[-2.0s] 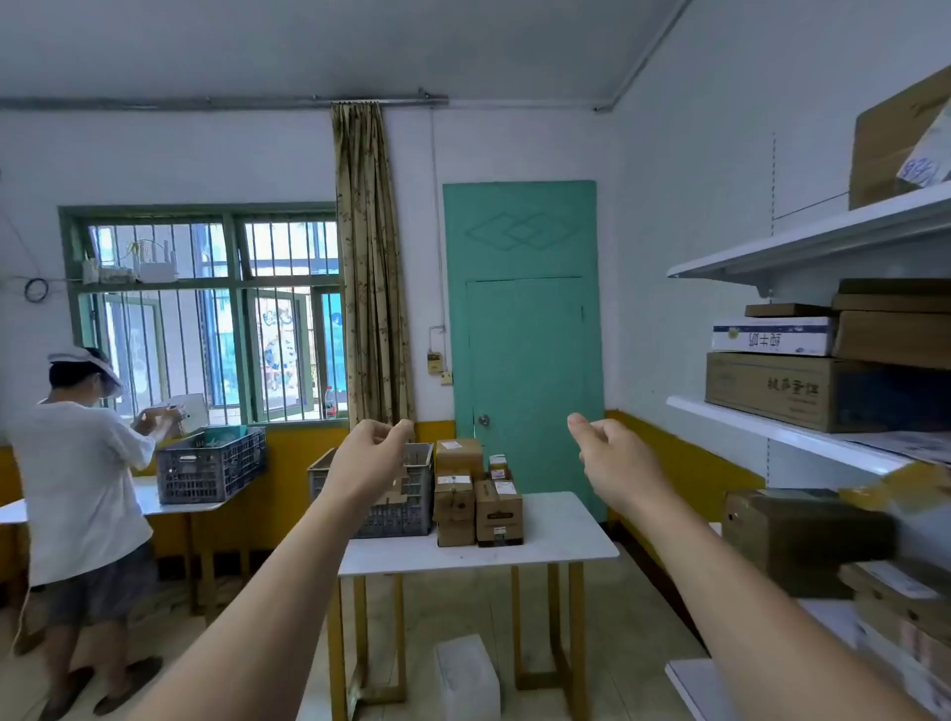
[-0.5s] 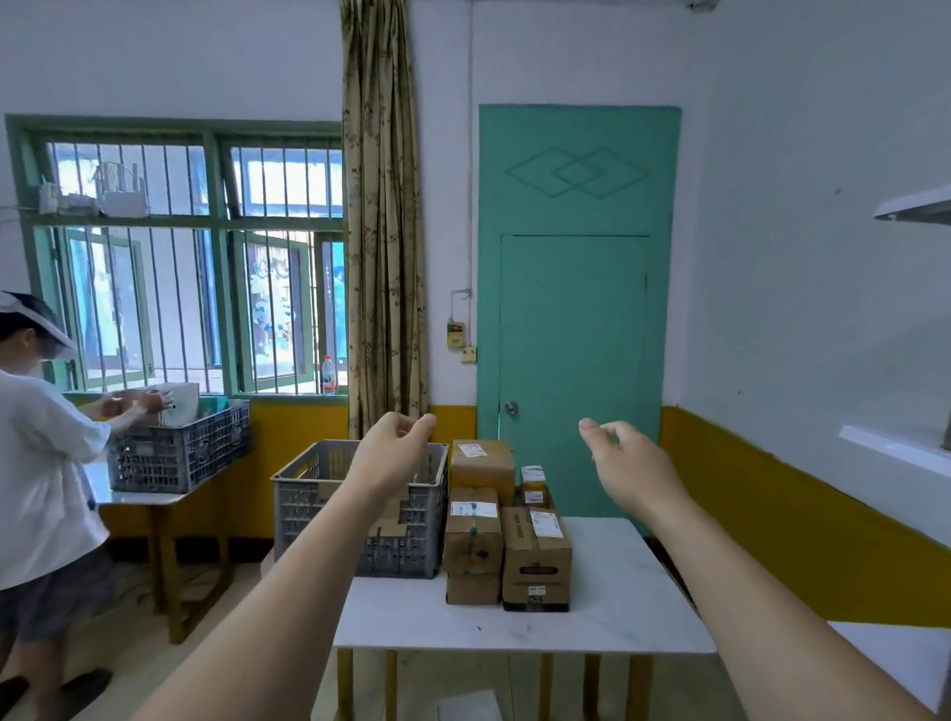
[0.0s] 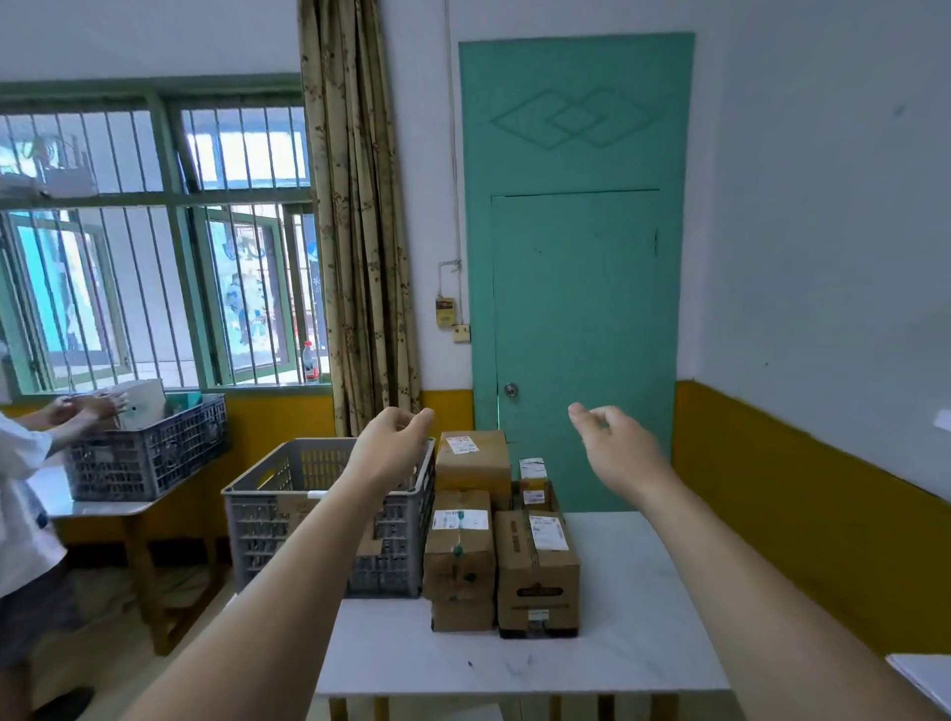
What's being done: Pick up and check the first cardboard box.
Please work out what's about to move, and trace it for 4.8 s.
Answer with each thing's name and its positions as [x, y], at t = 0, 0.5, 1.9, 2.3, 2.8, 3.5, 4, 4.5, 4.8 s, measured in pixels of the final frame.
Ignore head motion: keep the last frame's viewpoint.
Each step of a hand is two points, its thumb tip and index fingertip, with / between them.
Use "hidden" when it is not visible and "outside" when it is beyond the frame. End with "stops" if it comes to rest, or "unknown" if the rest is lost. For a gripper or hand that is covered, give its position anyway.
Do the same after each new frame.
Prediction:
brown cardboard box with green leaf tape: [459, 544] [459, 544] [459, 544] [459, 544] [457, 543] [471, 502] [485, 490] stops
left hand: [429, 404]/[424, 424] [469, 381]/[463, 396] [449, 438]/[450, 441] [453, 490]/[443, 489] [447, 513]/[439, 518] [446, 473]/[437, 474] [461, 463]/[455, 459] [468, 459]/[457, 464] [468, 452]/[458, 461]
right hand: [575, 400]/[581, 415] [576, 380]/[577, 398] [491, 448]/[497, 457] [491, 488]/[501, 493] [473, 510]/[480, 515] [480, 478]/[490, 465] [493, 471]/[506, 458] [507, 459]/[510, 457] [511, 441]/[515, 471]

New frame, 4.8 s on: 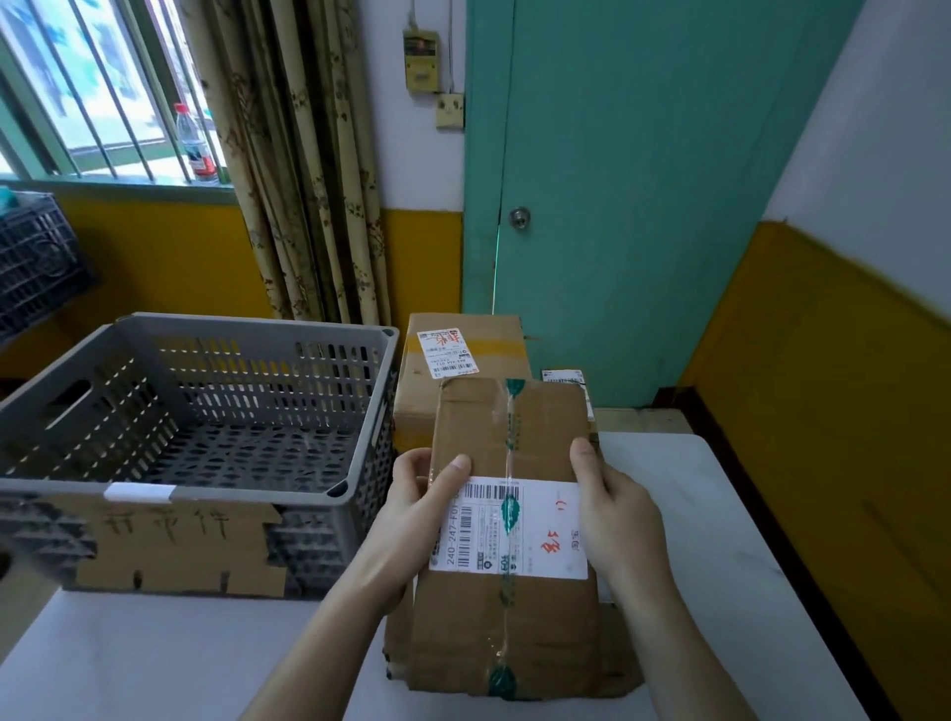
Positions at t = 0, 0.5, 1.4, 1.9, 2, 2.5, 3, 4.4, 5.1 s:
brown cardboard box with green leaf tape: [507, 538] [521, 489] [509, 447] [492, 465] [492, 465] [496, 461] [507, 423] [525, 420] [498, 453]
left hand: [466, 457]/[442, 448] [469, 474]/[439, 418] [449, 422]/[429, 387] [465, 429]/[449, 386] [469, 430]/[452, 383] [470, 377]/[482, 394] [473, 402]/[461, 375] [485, 428]/[493, 374] [468, 367]/[447, 358]
right hand: [580, 443]/[579, 512] [568, 454]/[558, 428] [557, 441]/[581, 392] [526, 429]/[524, 404] [531, 433]/[531, 398] [546, 382]/[545, 427] [537, 401]/[536, 368] [500, 445]/[584, 372] [571, 390]/[548, 401]

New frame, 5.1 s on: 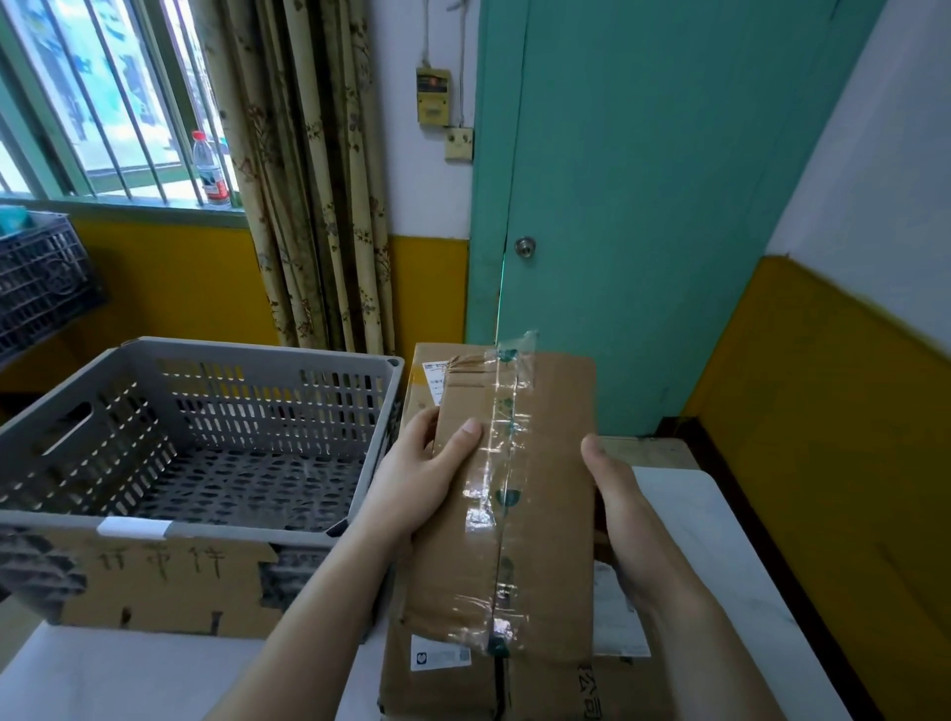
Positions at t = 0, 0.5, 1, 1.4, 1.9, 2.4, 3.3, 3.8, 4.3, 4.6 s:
brown cardboard box with green leaf tape: [507, 502] [523, 505] [533, 473] [530, 456] [531, 455] [515, 424] [517, 427] [509, 437] [512, 447] [514, 474]
left hand: [478, 411]/[455, 397] [488, 430]/[467, 394] [478, 452]/[454, 404] [475, 461]/[448, 391] [484, 483]/[449, 402] [466, 436]/[450, 385] [478, 451]/[462, 398] [490, 453]/[473, 408] [482, 430]/[467, 420] [494, 430]/[490, 416]
right hand: [583, 439]/[557, 443] [590, 417]/[571, 436] [582, 449]/[563, 441] [580, 445]/[569, 441] [576, 475]/[574, 439] [573, 453]/[583, 407] [545, 460]/[528, 440] [542, 448]/[535, 453] [549, 439]/[539, 430] [554, 434]/[550, 443]

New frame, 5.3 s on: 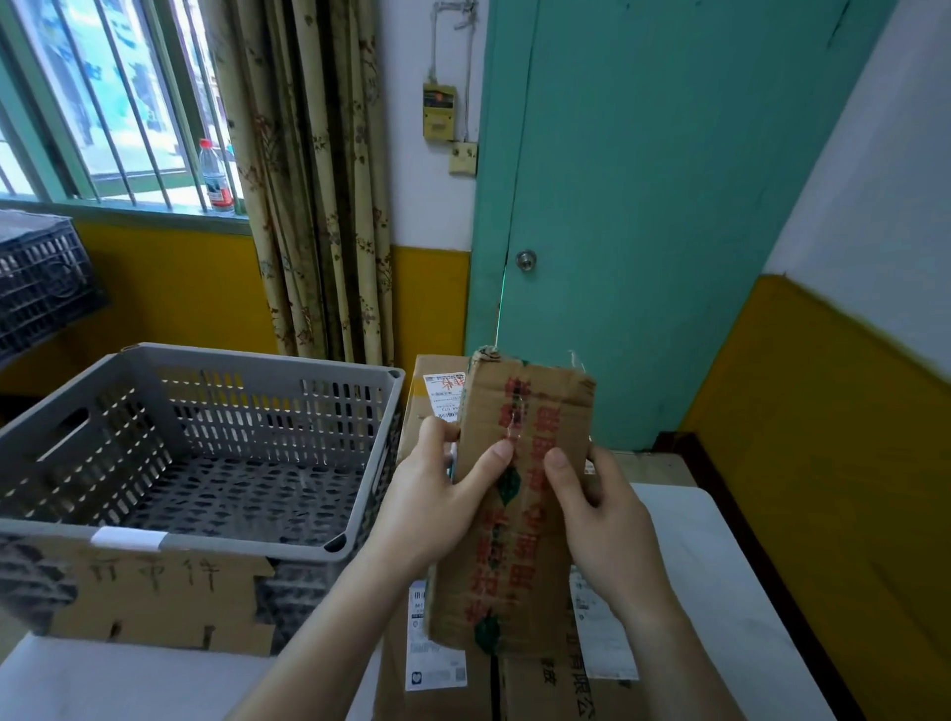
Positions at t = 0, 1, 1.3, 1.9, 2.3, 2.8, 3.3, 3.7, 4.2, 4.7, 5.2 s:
brown cardboard box with green leaf tape: [513, 502] [514, 485] [521, 484] [525, 484] [544, 492] [569, 516] [592, 541] [616, 541] [646, 524] [648, 521] [634, 486]
left hand: [506, 440]/[474, 437] [483, 426]/[471, 432] [482, 443]/[470, 445] [512, 468]/[471, 410] [531, 469]/[499, 423] [542, 450]/[493, 426] [565, 475]/[523, 485] [557, 440]/[541, 481] [619, 453]/[588, 432] [630, 451]/[592, 407] [628, 460]/[593, 384]
right hand: [561, 444]/[554, 429] [601, 428]/[559, 422] [569, 451]/[548, 435] [562, 470]/[568, 437] [582, 459]/[567, 465] [603, 468]/[584, 477] [604, 488]/[589, 480] [626, 469]/[612, 474] [683, 464]/[658, 450] [694, 465]/[676, 456] [697, 463]/[685, 420]

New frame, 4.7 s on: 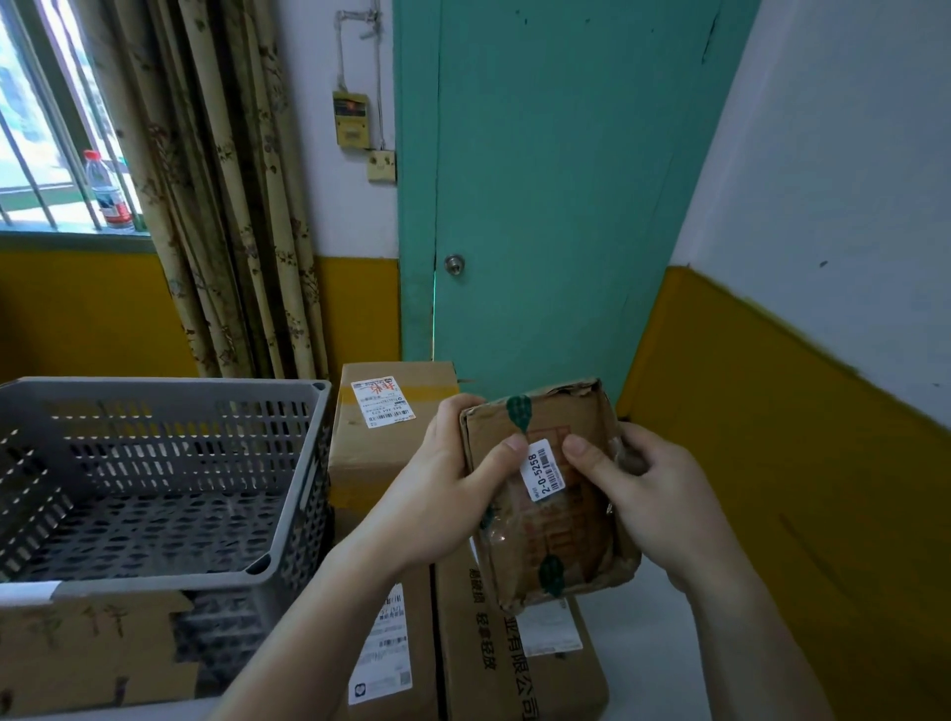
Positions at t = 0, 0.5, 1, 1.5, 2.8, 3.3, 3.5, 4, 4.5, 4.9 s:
brown cardboard box with green leaf tape: [547, 495] [530, 464] [501, 441] [493, 422] [477, 436] [481, 445] [486, 447] [491, 454] [497, 475] [523, 471]
left hand: [523, 432]/[495, 397] [516, 440]/[489, 375] [462, 433]/[447, 367] [464, 433]/[449, 374] [414, 359]/[439, 376] [452, 400]/[441, 369] [452, 403]/[442, 365] [459, 379]/[444, 382] [463, 372]/[458, 394] [465, 369]/[487, 383]
right hand: [579, 439]/[571, 434] [578, 436]/[577, 400] [553, 413]/[539, 411] [528, 425]/[520, 420] [541, 390]/[517, 374] [521, 411]/[507, 403] [524, 397]/[506, 411] [543, 381]/[518, 427] [561, 376]/[529, 440] [593, 373]/[549, 421]

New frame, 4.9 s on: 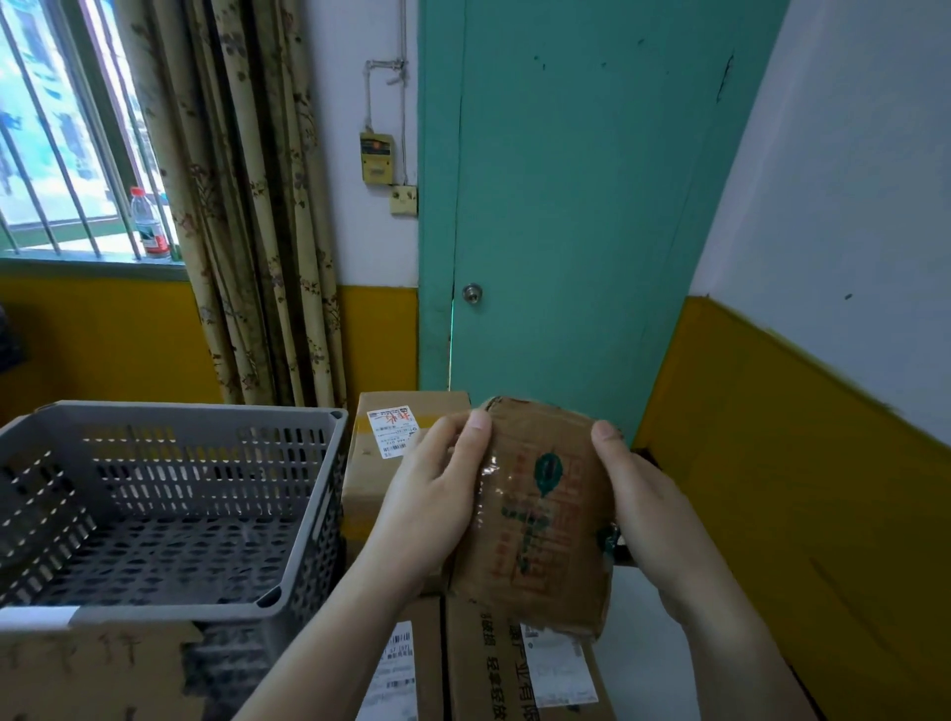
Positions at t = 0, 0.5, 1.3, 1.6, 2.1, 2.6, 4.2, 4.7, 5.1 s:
brown cardboard box with green leaf tape: [535, 513] [538, 476] [456, 415] [413, 400] [241, 372] [69, 418] [56, 544] [65, 557] [59, 558]
left hand: [477, 409]/[499, 421] [489, 432]/[436, 414] [437, 442]/[379, 396] [366, 441]/[316, 387] [165, 391]/[156, 369] outside [5, 531]/[10, 543] [37, 536]/[37, 544] [49, 518]/[35, 532]
right hand: [605, 416]/[561, 460] [646, 424]/[582, 419] [575, 418]/[534, 400] [515, 410]/[486, 372] [313, 379]/[328, 351] [118, 407]/[170, 389] [92, 561]/[89, 556] [110, 573]/[108, 564] [102, 545]/[123, 553]

